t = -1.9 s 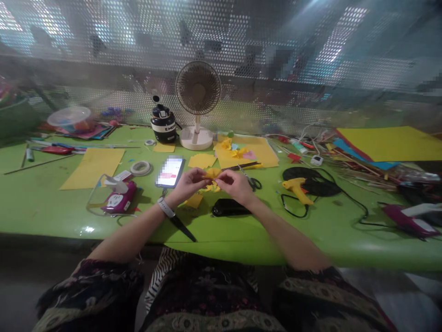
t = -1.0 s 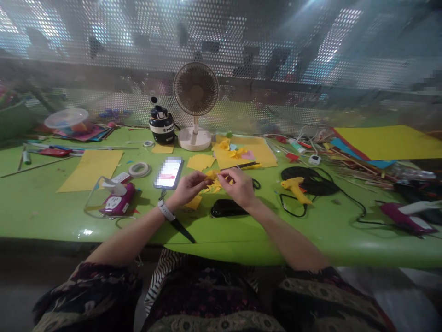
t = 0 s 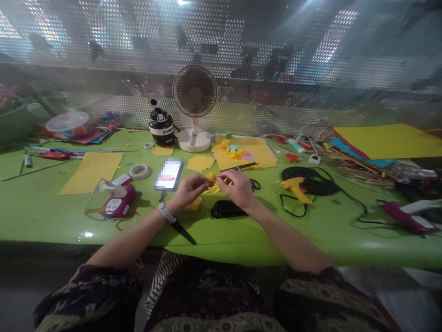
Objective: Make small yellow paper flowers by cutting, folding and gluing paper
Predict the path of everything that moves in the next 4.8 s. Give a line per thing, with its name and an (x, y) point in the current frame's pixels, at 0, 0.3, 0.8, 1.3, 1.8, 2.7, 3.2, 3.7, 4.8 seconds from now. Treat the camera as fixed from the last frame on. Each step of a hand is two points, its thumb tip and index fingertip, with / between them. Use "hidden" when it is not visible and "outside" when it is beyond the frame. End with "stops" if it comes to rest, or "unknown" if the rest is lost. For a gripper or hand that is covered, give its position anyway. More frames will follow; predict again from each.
left hand: (211, 186)/(209, 184) (211, 186)/(209, 184) (209, 188)/(210, 185) (209, 189)/(211, 186) (209, 183)/(206, 180) (205, 181)/(211, 176) (207, 185)/(212, 173) (204, 181)/(209, 178) (201, 177)/(206, 174)

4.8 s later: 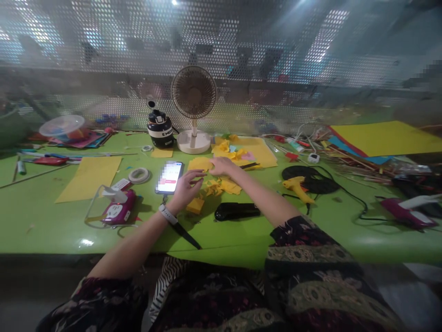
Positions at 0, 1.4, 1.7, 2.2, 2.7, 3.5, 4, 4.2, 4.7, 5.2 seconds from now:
yellow paper square: (205, 165) (205, 173) (210, 178) (209, 182) (209, 182) (209, 183) (212, 185) (212, 184) (211, 181) (208, 184)
left hand: (203, 180)/(207, 176) (203, 178)/(203, 179) (207, 180)/(209, 179) (213, 186)/(215, 178) (213, 186)/(213, 172) (213, 186)/(214, 175) (216, 189)/(214, 195) (215, 189)/(214, 194) (213, 186)/(212, 192) (213, 191)/(213, 193)
right hand: (210, 170)/(211, 166) (216, 183)/(204, 180) (215, 186)/(211, 186) (215, 183)/(218, 180) (217, 181)/(220, 182) (216, 181)/(220, 184) (217, 180)/(223, 184) (215, 186)/(220, 186) (217, 189)/(221, 190) (215, 192)/(219, 192)

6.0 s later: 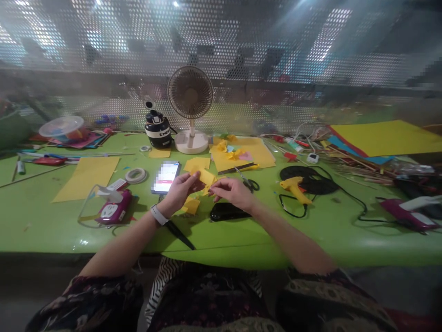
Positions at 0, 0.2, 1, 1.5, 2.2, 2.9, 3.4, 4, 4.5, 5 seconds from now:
yellow paper square: (206, 178) (206, 181) (208, 182) (211, 184) (210, 186) (212, 186) (209, 184) (209, 181) (210, 181) (202, 176)
left hand: (201, 174)/(200, 179) (202, 176)/(198, 183) (210, 187)/(208, 189) (209, 188)/(214, 186) (212, 190)/(216, 188) (213, 191)/(214, 193) (212, 190)/(208, 195) (209, 183)/(208, 187) (208, 183)/(208, 186) (203, 178)/(201, 181)
right hand: (209, 190)/(211, 192) (217, 186)/(214, 178) (211, 190)/(209, 191) (211, 184)/(214, 186) (211, 185)/(216, 187) (212, 180)/(216, 187) (211, 181)/(217, 190) (210, 183)/(218, 193) (211, 182)/(219, 192) (252, 189)/(258, 189)

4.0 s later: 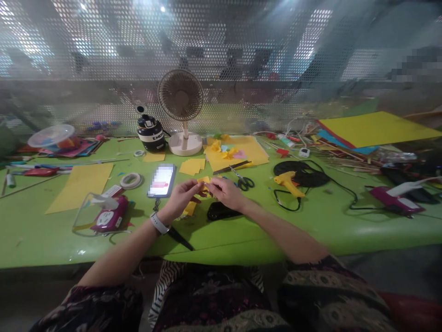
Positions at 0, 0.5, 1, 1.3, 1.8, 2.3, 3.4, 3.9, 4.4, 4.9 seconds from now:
left hand: (204, 183)/(203, 188) (204, 184)/(204, 186) (198, 179)/(196, 182) (198, 180)/(196, 181) (199, 180)/(197, 182) (198, 179)/(195, 182) (201, 182)/(200, 185) (205, 186)/(203, 187) (200, 181)/(197, 183) (198, 181)/(195, 181)
right hand: (205, 184)/(214, 193) (206, 183)/(214, 192) (247, 186)/(253, 186) (246, 186)/(250, 187) (247, 183)/(250, 182) (244, 185)/(250, 185) (206, 191)/(212, 194) (205, 189)/(211, 192) (245, 176)/(247, 178) (243, 188)/(249, 188)

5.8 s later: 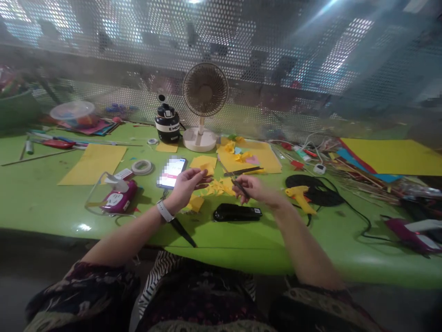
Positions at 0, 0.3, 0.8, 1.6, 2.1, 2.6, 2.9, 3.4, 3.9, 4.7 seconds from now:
black-handled scissors: (238, 186) (229, 186) (229, 187) (228, 187) (228, 187) (228, 187) (229, 189) (229, 188) (231, 188) (236, 189)
right hand: (229, 191)/(234, 189) (222, 197)/(230, 194) (221, 197)/(229, 194) (219, 194)/(231, 193) (218, 196)/(230, 194) (218, 194)/(230, 195) (218, 195)/(230, 196) (218, 194)/(231, 195) stops

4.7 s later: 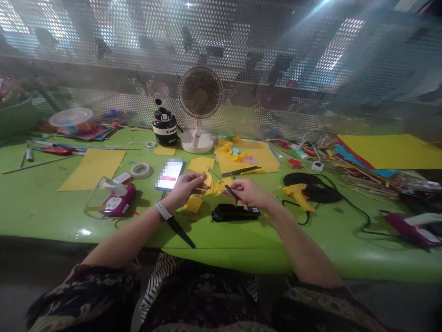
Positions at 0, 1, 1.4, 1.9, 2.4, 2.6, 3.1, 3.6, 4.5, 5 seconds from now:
yellow paper square: (207, 178) (205, 178) (203, 178) (202, 181) (199, 182) (203, 183) (216, 181) (216, 185) stops
black-handled scissors: (227, 188) (242, 176) (242, 180) (242, 178) (248, 179) stops
left hand: (206, 177)/(204, 178) (205, 180)/(203, 176) (207, 184)/(205, 174) (202, 184)/(203, 178) (204, 184)/(204, 179) (209, 184)/(211, 179) (216, 193)/(219, 185) (215, 188)/(215, 188) (213, 184)/(210, 188) (212, 183)/(209, 189)
right hand: (218, 194)/(231, 195) (239, 180)/(247, 183) (241, 184)/(248, 185) (239, 182)/(237, 178) (231, 181)/(228, 183) (232, 174)/(227, 174) (219, 187)/(216, 189) (217, 189)/(216, 190) (211, 192)/(217, 192) (212, 191)/(216, 195)

